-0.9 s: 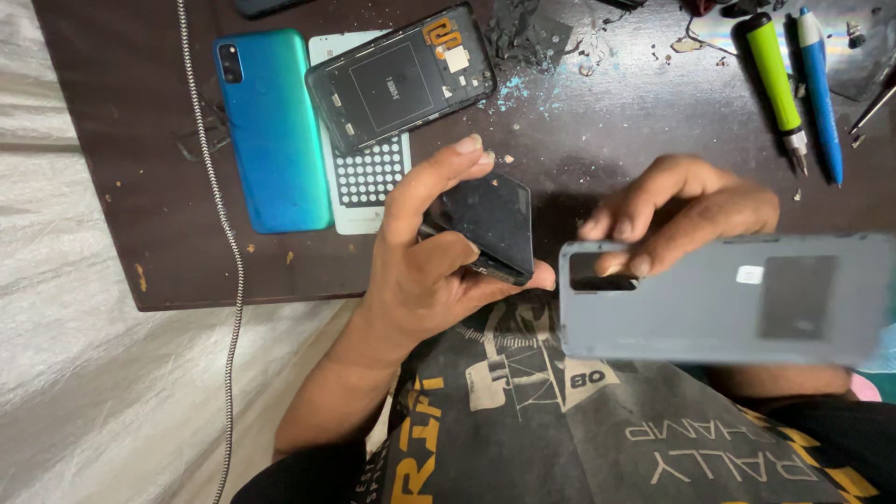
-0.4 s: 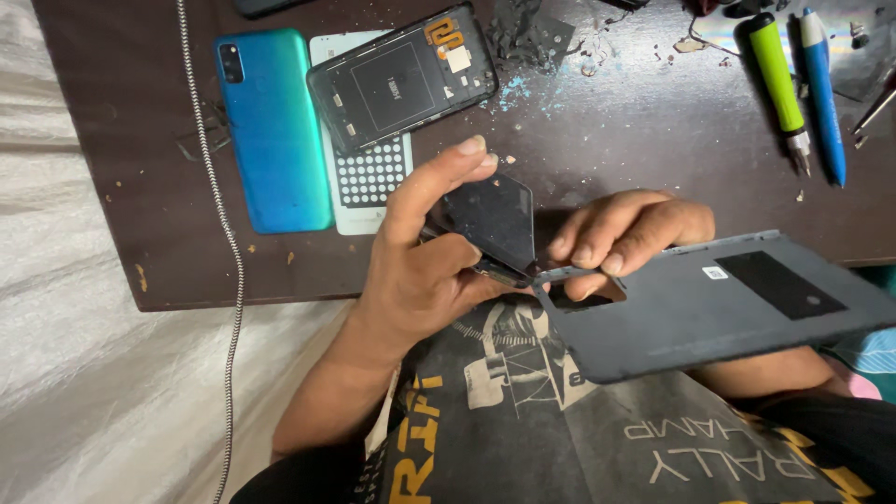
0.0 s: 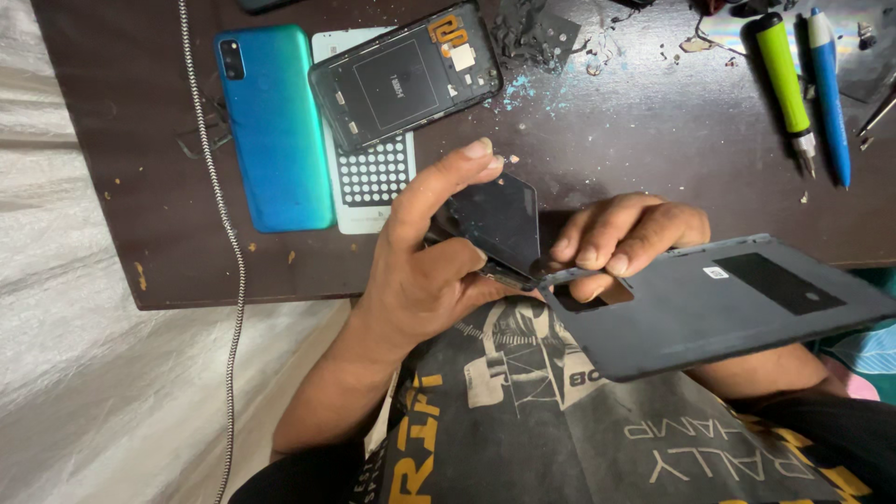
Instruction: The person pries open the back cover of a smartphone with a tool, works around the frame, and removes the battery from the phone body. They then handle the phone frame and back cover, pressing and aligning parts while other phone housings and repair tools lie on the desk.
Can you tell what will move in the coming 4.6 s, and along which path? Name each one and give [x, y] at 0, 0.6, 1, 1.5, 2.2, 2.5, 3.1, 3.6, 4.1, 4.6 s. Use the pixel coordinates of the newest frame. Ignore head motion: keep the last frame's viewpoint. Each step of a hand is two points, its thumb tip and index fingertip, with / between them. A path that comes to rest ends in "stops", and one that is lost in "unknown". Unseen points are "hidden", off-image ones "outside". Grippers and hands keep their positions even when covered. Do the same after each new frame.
dark gray phone back cover: [721, 309] [713, 300] [706, 326] [680, 324] [688, 52] stops
black smartphone body with screen: [493, 228] [492, 228] [491, 228] [485, 217] [456, 215] [468, 232] [492, 236] [505, 217] [506, 214] [513, 215]
left hand: [540, 295]/[462, 267] [542, 296]/[464, 266] [541, 294]/[463, 261] [535, 285]/[463, 234] [502, 270]/[416, 219] [504, 285]/[435, 235] [507, 285]/[455, 219] [525, 278]/[486, 151] [523, 273]/[488, 141] [525, 271]/[488, 135]
right hand: [586, 304]/[617, 271] [581, 294]/[615, 266] [574, 292]/[598, 282] [570, 284]/[581, 260] [667, 166]/[675, 162] [599, 259]/[609, 204] [531, 291]/[508, 177] [533, 267]/[517, 155] [539, 264]/[526, 144] [538, 259]/[527, 138]

